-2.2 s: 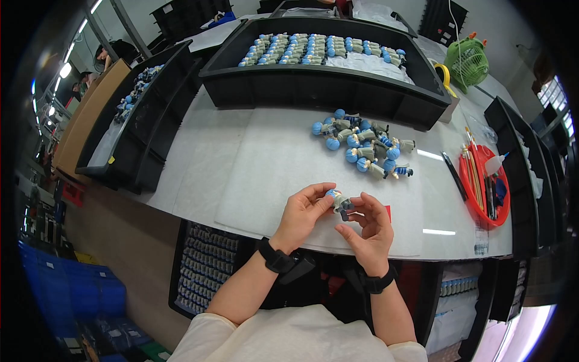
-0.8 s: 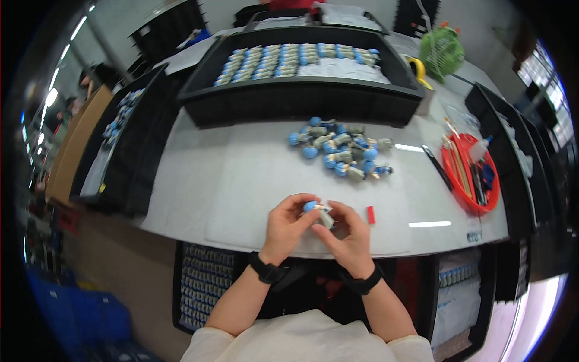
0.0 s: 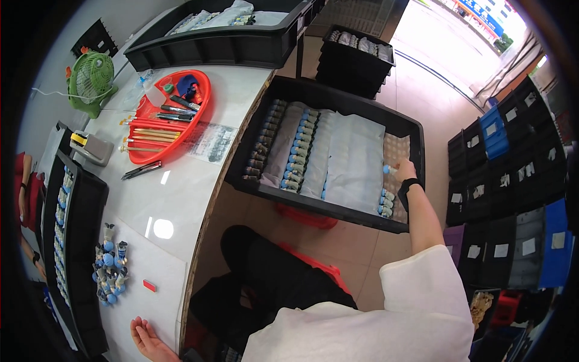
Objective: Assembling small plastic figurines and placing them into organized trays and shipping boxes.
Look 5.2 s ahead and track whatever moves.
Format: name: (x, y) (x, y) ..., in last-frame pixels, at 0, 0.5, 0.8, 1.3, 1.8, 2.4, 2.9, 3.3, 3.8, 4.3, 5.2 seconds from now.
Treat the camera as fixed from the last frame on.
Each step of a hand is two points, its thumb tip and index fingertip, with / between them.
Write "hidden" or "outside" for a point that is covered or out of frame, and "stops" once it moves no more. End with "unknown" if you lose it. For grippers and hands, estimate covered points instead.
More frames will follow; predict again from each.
blue-haired figurine: (393, 170) (386, 182) hidden hidden hidden hidden hidden hidden hidden hidden hidden
blue-haired figurine: (102, 296) (102, 296) (102, 296) (102, 296) (106, 282) (141, 320) (148, 305) (148, 308) (149, 310) (150, 312) (148, 321)
left hand: (137, 329)/(137, 320) (140, 330)/(137, 325) (148, 315)/(144, 308) (149, 317)/(145, 309) (110, 293)/(100, 282) (138, 328)/(133, 325) (139, 310)/(134, 297) (138, 318)/(134, 304) (140, 319)/(134, 305) (140, 320)/(135, 306) (138, 332)/(133, 320)
right hand: (392, 168)/(394, 162) (386, 185)/(386, 184) (355, 156)/(356, 149) (348, 132)/(349, 123) (317, 136)/(314, 126) (154, 320)/(132, 313) (147, 314)/(145, 306) (149, 312)/(145, 307) (151, 314)/(147, 308) (151, 316)/(147, 311) (162, 333)/(146, 320)

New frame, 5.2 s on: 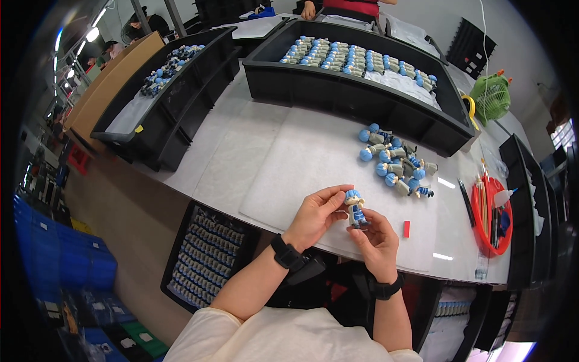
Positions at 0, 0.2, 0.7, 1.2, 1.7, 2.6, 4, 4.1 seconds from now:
blue-haired figurine: (356, 209) (356, 208) (359, 206) (352, 209) (355, 209) (352, 211) (471, 333) outside
left hand: (342, 193)/(353, 187) (341, 192)/(352, 188) (340, 192)/(352, 189) (339, 192)/(351, 187) (342, 195)/(354, 190) (342, 197)/(351, 189) (321, 187)/(327, 177) (322, 187)/(326, 176)
right hand: (352, 231)/(361, 210) (355, 231)/(361, 211) (363, 226)/(362, 211) (352, 233)/(361, 211) (354, 230)/(365, 207) (358, 230)/(374, 206) (462, 331)/(470, 327) outside

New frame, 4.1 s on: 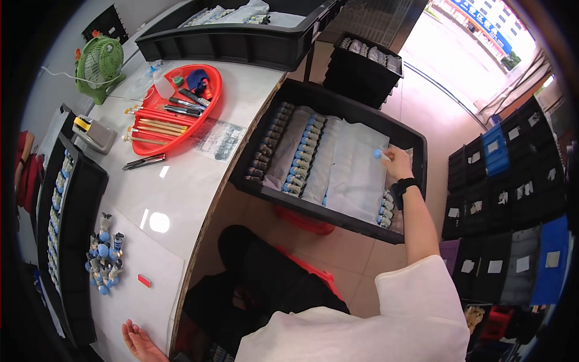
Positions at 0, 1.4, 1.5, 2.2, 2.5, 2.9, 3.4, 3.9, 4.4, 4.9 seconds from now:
blue-haired figurine: (100, 282) (101, 294) (98, 300) (133, 326) (133, 324) (134, 323) (134, 325) (135, 328) (134, 329) (132, 324)
left hand: (130, 335)/(125, 324) (110, 295)/(106, 292) (108, 301)/(104, 294) (130, 326)/(125, 311) (131, 325)/(125, 311) unknown
right hand: (384, 160)/(386, 155) (173, 304)/(165, 297) (168, 306)/(160, 299) (155, 325)/(143, 314) (154, 322)/(143, 313) (154, 324)/(143, 314) (155, 325)/(144, 315) (156, 325)/(143, 317) (153, 321)/(140, 313) (150, 316)/(134, 305)

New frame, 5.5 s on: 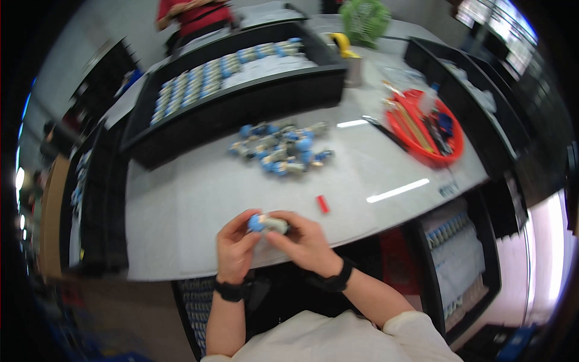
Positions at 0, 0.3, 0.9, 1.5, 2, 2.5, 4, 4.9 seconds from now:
blue-haired figurine: (268, 224) (352, 197) (465, 285) hidden hidden hidden hidden hidden
blue-haired figurine: (242, 149) (242, 149) (242, 149) (242, 149) (242, 149) (230, 154) (246, 225) (267, 221)
left hand: (255, 237)/(250, 213) (227, 227)/(227, 205) (217, 216)/(216, 197) (259, 220)/(259, 204) (277, 223)/(279, 209) (226, 161)/(222, 150) (231, 222)/(237, 211) (246, 218)/(252, 205)
right hand: (271, 236)/(269, 217) (363, 212)/(366, 191) (463, 287)/(467, 287) unknown

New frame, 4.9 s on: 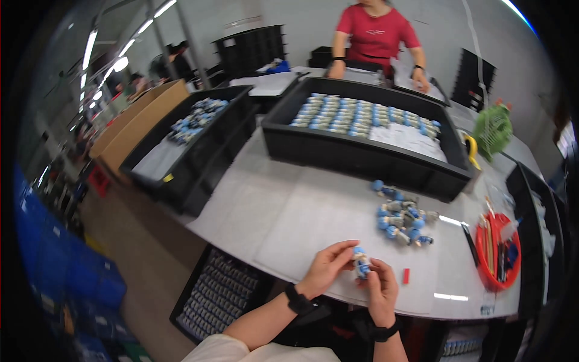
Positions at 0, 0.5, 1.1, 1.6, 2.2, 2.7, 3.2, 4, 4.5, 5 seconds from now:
left hand: (349, 251)/(358, 244) (347, 246)/(357, 238) (349, 247)/(360, 243) (354, 252)/(360, 243) (356, 256)/(361, 242) (355, 263)/(361, 243) (354, 263)/(359, 246) (353, 260)/(359, 242) (352, 250)/(361, 245) (348, 248)/(359, 242)
right hand: (371, 273)/(371, 261) (373, 268)/(370, 255) (375, 270)/(373, 258) (377, 268)/(376, 255) (368, 273)/(374, 255) (362, 276)/(371, 257) stops

